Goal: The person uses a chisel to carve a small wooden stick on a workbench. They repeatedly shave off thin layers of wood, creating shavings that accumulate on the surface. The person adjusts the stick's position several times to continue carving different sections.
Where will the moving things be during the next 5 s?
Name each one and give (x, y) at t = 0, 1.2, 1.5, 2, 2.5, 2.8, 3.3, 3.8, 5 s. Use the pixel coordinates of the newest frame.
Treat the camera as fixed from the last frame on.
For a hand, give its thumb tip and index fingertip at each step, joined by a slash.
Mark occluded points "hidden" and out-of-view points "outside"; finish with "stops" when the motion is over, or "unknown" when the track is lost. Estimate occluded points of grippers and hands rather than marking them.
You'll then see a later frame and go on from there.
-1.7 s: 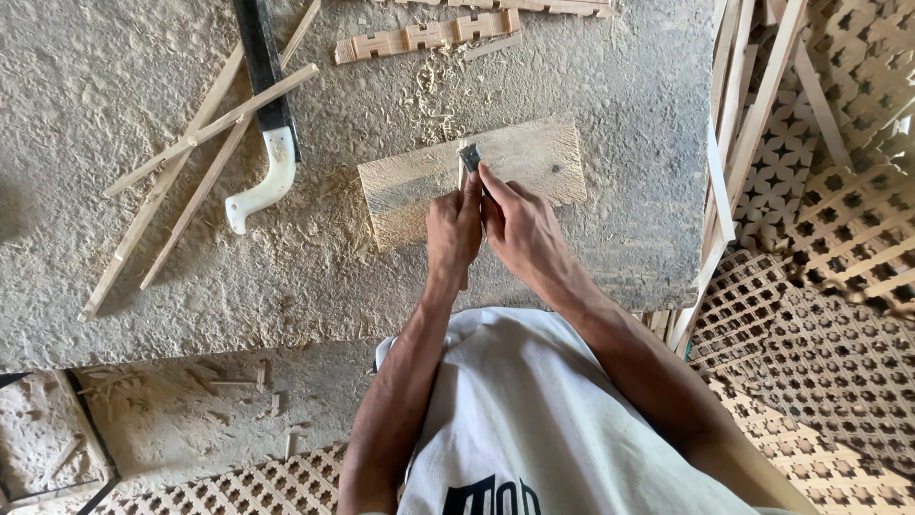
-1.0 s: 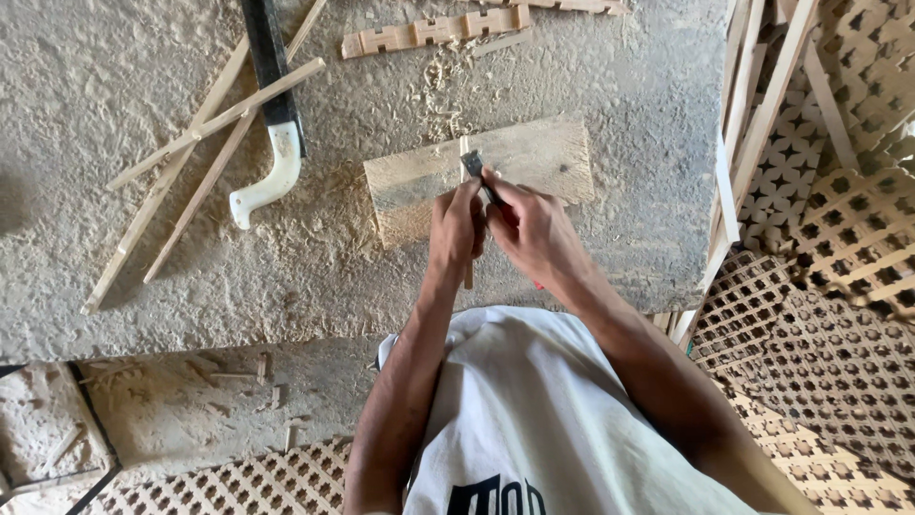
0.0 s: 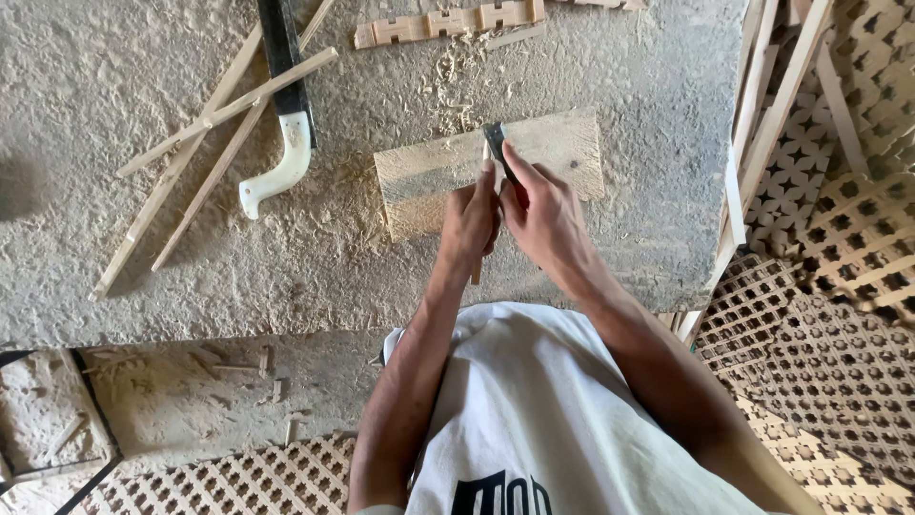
small thin wooden stick: (480, 209) (474, 210) (475, 204) (474, 210) (465, 205) (461, 206) (458, 213) (461, 215) (468, 218)
red and black handled carving blade: (513, 186) (506, 195) (511, 213) (505, 200) (506, 218) (499, 219) (491, 205) (499, 216) (500, 207)
left hand: (488, 166)/(499, 212) (489, 169)/(492, 218) (487, 174)/(491, 214) (485, 175)/(494, 218) (473, 162)/(483, 191) (471, 166)/(469, 199) (468, 165)/(471, 210) (472, 174)/(469, 216) (480, 175)/(487, 223)
right hand: (511, 189)/(504, 145) (503, 193)/(496, 152) (503, 207)/(494, 165) (501, 201)/(494, 159) (491, 211)/(483, 170) (490, 211)/(479, 176) (482, 197)/(478, 161) (490, 208)/(480, 173) (498, 206)/(490, 168)

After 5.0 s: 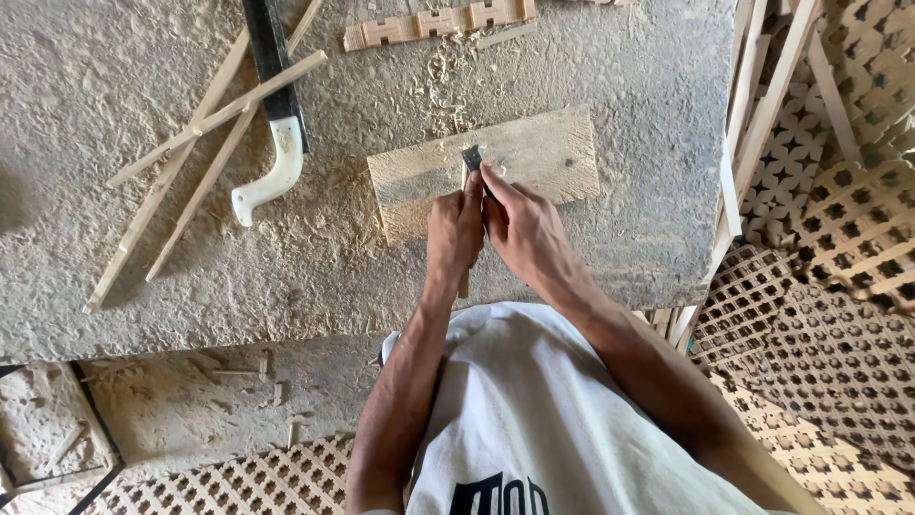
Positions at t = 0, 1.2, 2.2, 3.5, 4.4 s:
small thin wooden stick: (465, 220) (464, 225) (452, 215) (452, 150) (454, 143)
red and black handled carving blade: (496, 209) (494, 209) (538, 248) (529, 242) (497, 187)
left hand: (475, 177)/(483, 224) (473, 183)/(485, 222) (460, 220)/(471, 197) (450, 178)/(445, 154) (462, 170)/(459, 180)
right hand: (494, 208)/(485, 170) (493, 209)/(481, 168) (521, 242)/(525, 200) (515, 246)/(511, 198) (490, 193)/(486, 147)

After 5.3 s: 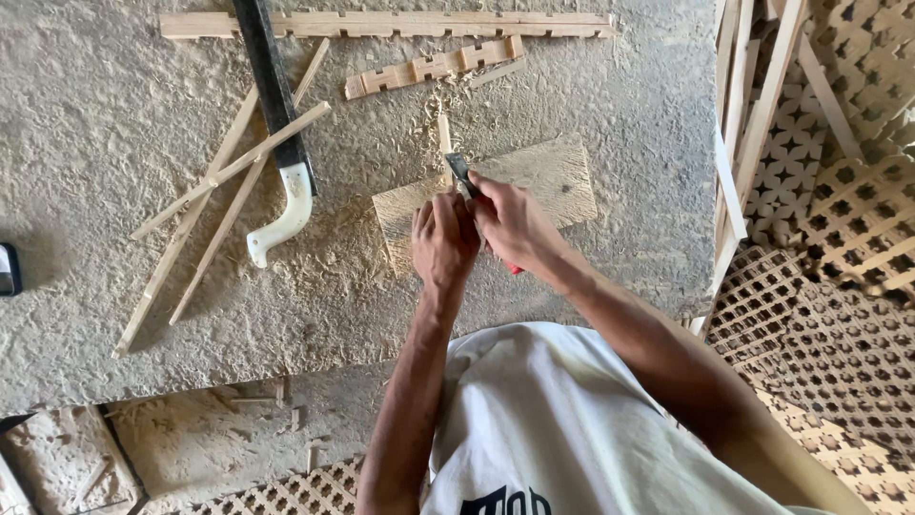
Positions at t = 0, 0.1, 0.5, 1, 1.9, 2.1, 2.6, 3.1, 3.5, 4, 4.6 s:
small thin wooden stick: (450, 176) (449, 177) (451, 176) (449, 177) (446, 180) (439, 180) (452, 179) (458, 174) (459, 155) (459, 154) (459, 164)
red and black handled carving blade: (485, 212) (484, 214) (488, 227) (483, 213) (483, 214) (482, 227) (489, 226) (497, 221) (500, 197) (497, 198) (492, 198)
left hand: (462, 202)/(461, 210) (460, 204)/(460, 212) (461, 206)/(461, 213) (463, 204)/(460, 210) (433, 188)/(443, 195) (433, 176)/(430, 166) (448, 190)/(460, 183) (457, 175)/(472, 181) (464, 151)/(476, 168) (470, 156)/(474, 163) (475, 160)/(484, 183)
right hand: (477, 205)/(475, 178) (475, 209)/(470, 181) (482, 223)/(471, 201) (472, 209)/(472, 182) (468, 212)/(466, 182) (466, 224)/(464, 188) (478, 222)/(475, 183) (482, 216)/(483, 177) (483, 184)/(484, 151) (484, 191)/(487, 155) (484, 198)/(481, 161)

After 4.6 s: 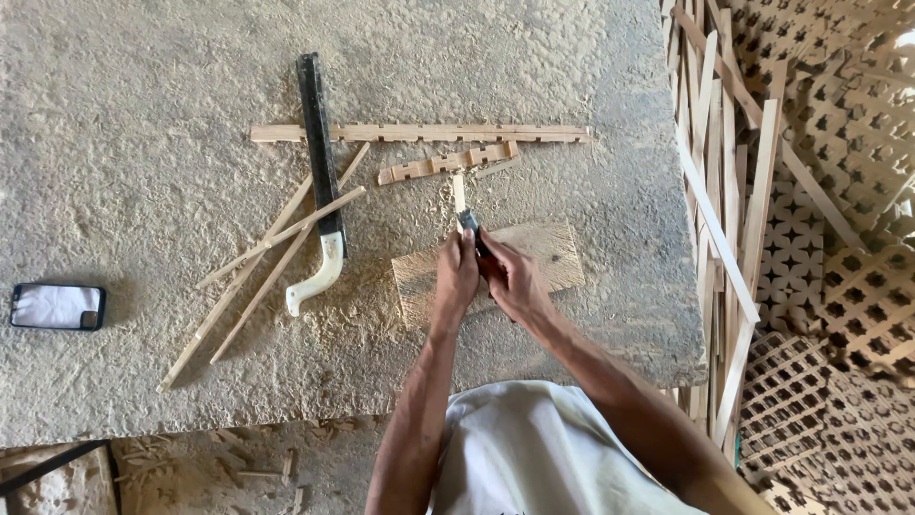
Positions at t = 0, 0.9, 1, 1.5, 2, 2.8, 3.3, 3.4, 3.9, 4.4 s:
small thin wooden stick: (463, 235) (474, 241) (471, 244) (476, 247) (475, 242) (470, 254) (472, 251) (472, 252) (478, 267) (476, 258)
left hand: (475, 231)/(484, 251) (486, 230)/(490, 263) (482, 233)/(483, 267) (470, 235)/(495, 265) (476, 235)/(489, 241) (474, 234)/(486, 267) (475, 231)/(485, 255) (476, 231)/(487, 258) (481, 241)/(491, 275) (483, 239)/(492, 268)
right hand: (484, 263)/(482, 233) (495, 266)/(487, 232) (492, 266)/(485, 233) (496, 256)/(498, 225) (491, 261)/(493, 233) (489, 267)/(491, 234) (494, 271)/(490, 238) (496, 268)/(491, 236) (497, 264)/(494, 228) (499, 269)/(493, 237)

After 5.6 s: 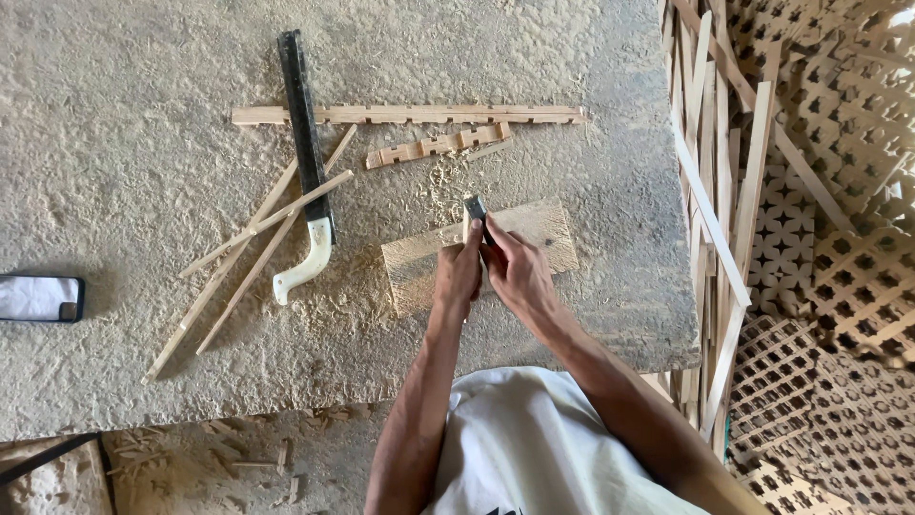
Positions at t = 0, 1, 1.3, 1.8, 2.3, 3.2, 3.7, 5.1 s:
left hand: (477, 228)/(480, 267) (471, 224)/(477, 261) (471, 224)/(476, 260) (472, 221)/(483, 247) (472, 229)/(485, 266) (477, 234)/(479, 270) (474, 229)/(482, 266) (480, 241)/(481, 276)

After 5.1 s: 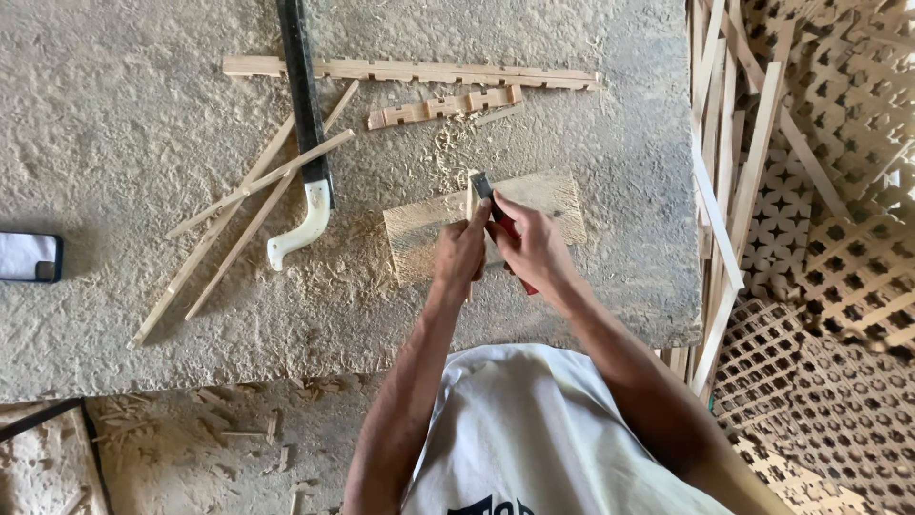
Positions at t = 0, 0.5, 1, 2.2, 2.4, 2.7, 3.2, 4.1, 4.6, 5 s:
small thin wooden stick: (470, 235) (484, 230) (475, 213) (476, 209) (473, 208) (470, 213) (479, 228) (472, 225) stops
red and black handled carving blade: (505, 233) (512, 218) (520, 240) (509, 203) (504, 229) (498, 228) (508, 220) (500, 242) (503, 240) (506, 234)
left hand: (484, 207)/(483, 244) (490, 201)/(503, 240) (475, 193)/(493, 211) (484, 192)/(494, 233) (476, 182)/(489, 209) (482, 196)/(488, 226) (475, 189)/(490, 221) (479, 197)/(487, 230) (485, 200)/(490, 224) (481, 203)/(491, 236)
right hand: (491, 228)/(495, 193) (502, 219)/(506, 183) (505, 235)/(510, 198) (499, 196)/(495, 165) (492, 221)/(487, 190) (495, 227)/(486, 193) (497, 212)/(490, 185) (498, 234)/(489, 199) (492, 232)/(483, 202) (494, 222)/(485, 194)

